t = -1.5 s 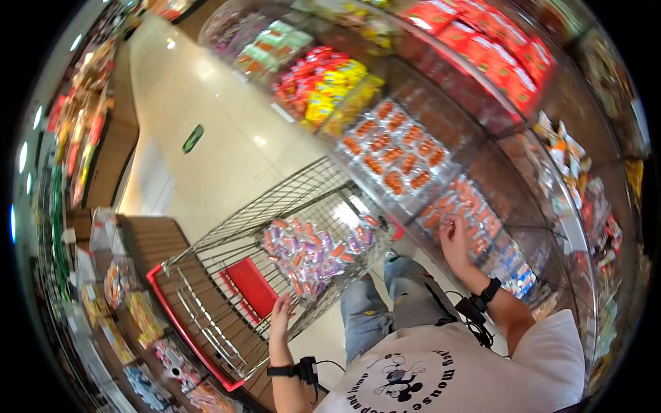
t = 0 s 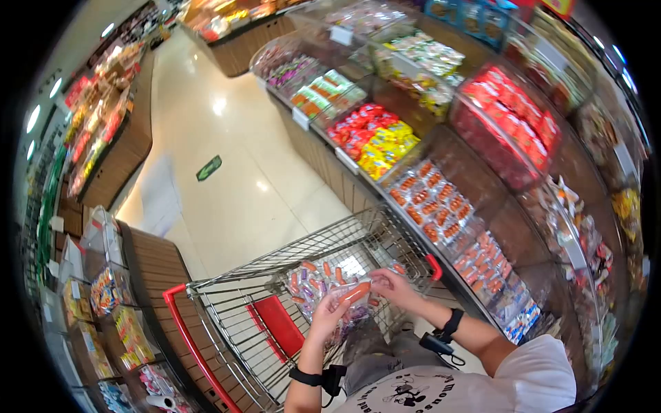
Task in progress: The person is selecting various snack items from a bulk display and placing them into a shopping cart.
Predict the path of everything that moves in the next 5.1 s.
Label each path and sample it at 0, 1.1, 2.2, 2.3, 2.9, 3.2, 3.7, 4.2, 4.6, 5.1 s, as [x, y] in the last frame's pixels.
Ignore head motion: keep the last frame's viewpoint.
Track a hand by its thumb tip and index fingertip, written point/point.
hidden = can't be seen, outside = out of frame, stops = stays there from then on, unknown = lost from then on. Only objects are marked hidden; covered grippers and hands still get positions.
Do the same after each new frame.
sausage packet with purple label: [354, 294] [569, 399] [517, 287] [503, 286] [498, 287] [503, 286] [509, 292] [509, 292] [509, 292] hidden
left hand: [349, 303]/[348, 294] [557, 411]/[568, 410] [474, 315]/[488, 301] [447, 313]/[457, 298] [336, 332]/[334, 316] [354, 334]/[352, 315] [409, 331]/[414, 312] [394, 350]/[393, 335] [344, 365]/[341, 352] [314, 377]/[312, 366]

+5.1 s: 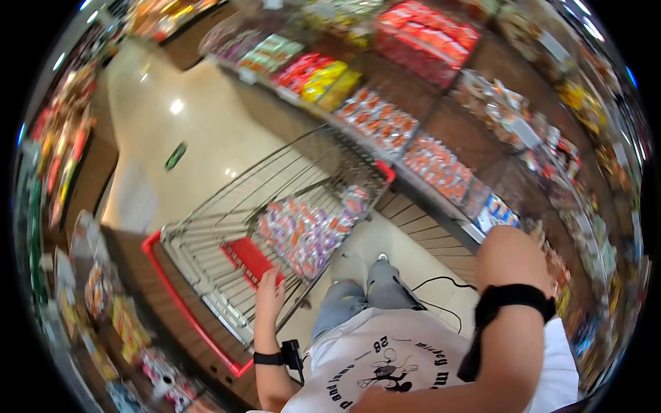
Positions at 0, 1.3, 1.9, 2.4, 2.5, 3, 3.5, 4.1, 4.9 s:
sausage packet with purple label: hidden [274, 225] [208, 310] outside outside outside outside outside [451, 187]
left hand: [283, 281]/[278, 268] [267, 279]/[263, 276] [196, 321]/[194, 323] outside outside outside outside outside [393, 219]/[389, 206]
right hand: outside [282, 232]/[274, 230] [208, 293]/[203, 289] outside outside outside outside outside [450, 184]/[451, 183]

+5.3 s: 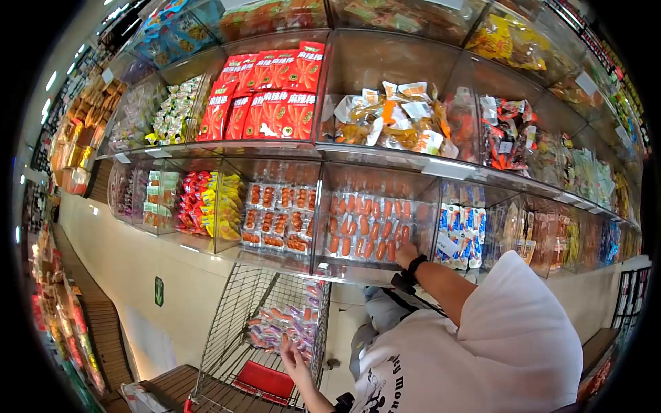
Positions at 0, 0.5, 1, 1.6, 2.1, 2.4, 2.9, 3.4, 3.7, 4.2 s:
sausage packet with purple label: hidden hidden hidden [285, 313] [226, 374] [206, 395] [288, 397] [372, 401] [373, 383] [364, 294]
left hand: [295, 348]/[291, 342] [301, 354]/[299, 350] [297, 395]/[296, 393] [290, 395]/[289, 391] [222, 382]/[217, 376] [195, 395]/[195, 396] [297, 397]/[287, 386] [416, 403]/[409, 394] [409, 389]/[393, 380] [355, 272]/[351, 272]
right hand: [394, 248]/[400, 248] [395, 249]/[400, 249] [290, 316]/[288, 310] [286, 314]/[285, 311] [230, 365]/[230, 364] [217, 393]/[220, 389] [309, 404]/[299, 403] [370, 389]/[354, 394] [377, 376]/[362, 379] [368, 295]/[358, 293]

